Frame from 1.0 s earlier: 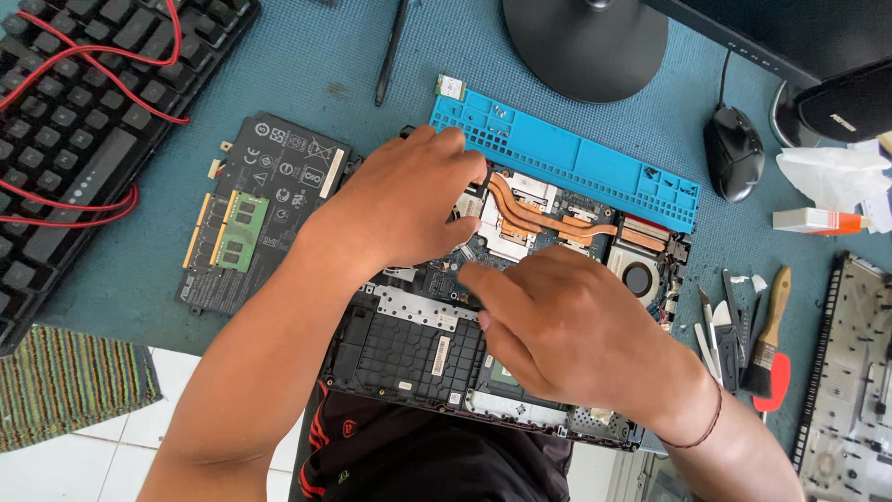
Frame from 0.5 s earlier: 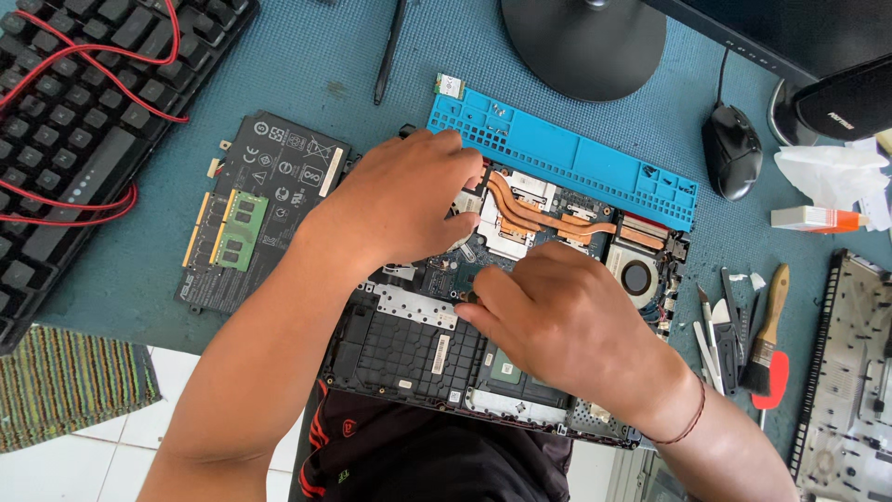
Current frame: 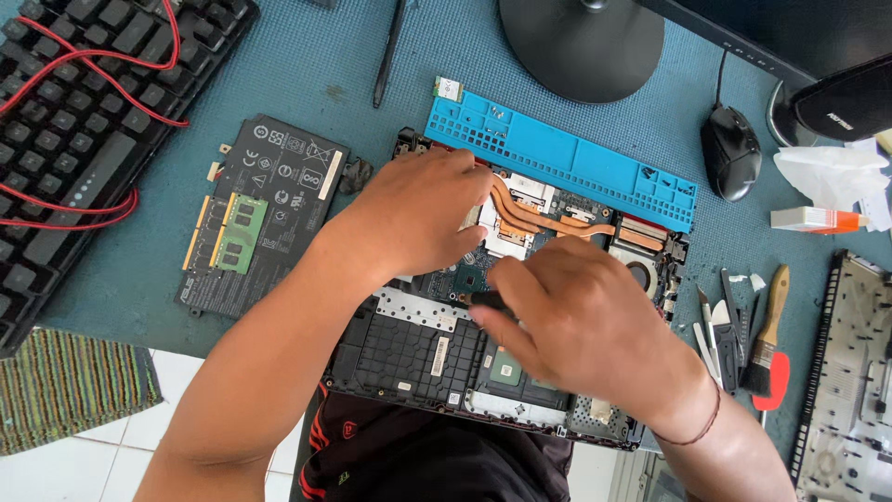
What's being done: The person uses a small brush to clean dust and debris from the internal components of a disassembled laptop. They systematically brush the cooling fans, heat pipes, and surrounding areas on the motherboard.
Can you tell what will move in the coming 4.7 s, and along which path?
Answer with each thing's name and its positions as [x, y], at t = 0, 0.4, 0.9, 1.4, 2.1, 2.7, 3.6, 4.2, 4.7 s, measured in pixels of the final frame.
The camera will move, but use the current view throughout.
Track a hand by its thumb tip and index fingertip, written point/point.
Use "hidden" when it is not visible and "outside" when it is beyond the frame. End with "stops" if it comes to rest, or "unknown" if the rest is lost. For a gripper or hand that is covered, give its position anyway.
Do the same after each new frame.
black and red screwdriver-like tool with tan tip: [488, 300] [483, 307] [593, 282] [598, 289] [652, 262] [620, 205] [559, 128] [626, 200] [620, 265]
left hand: [480, 230]/[465, 209] [479, 229]/[461, 213] [491, 220]/[494, 195] [543, 279]/[522, 280] [564, 187]/[549, 201] [457, 152]/[460, 146] [466, 181]/[454, 174] [564, 187]/[551, 156] [562, 234]/[569, 234]
right hand: [474, 312]/[512, 296] [475, 318]/[508, 313] [597, 297]/[624, 279] [596, 299]/[597, 274] [646, 268]/[638, 249] [622, 214]/[621, 190] [562, 138]/[557, 122] [621, 211]/[620, 192] [620, 274]/[621, 258]

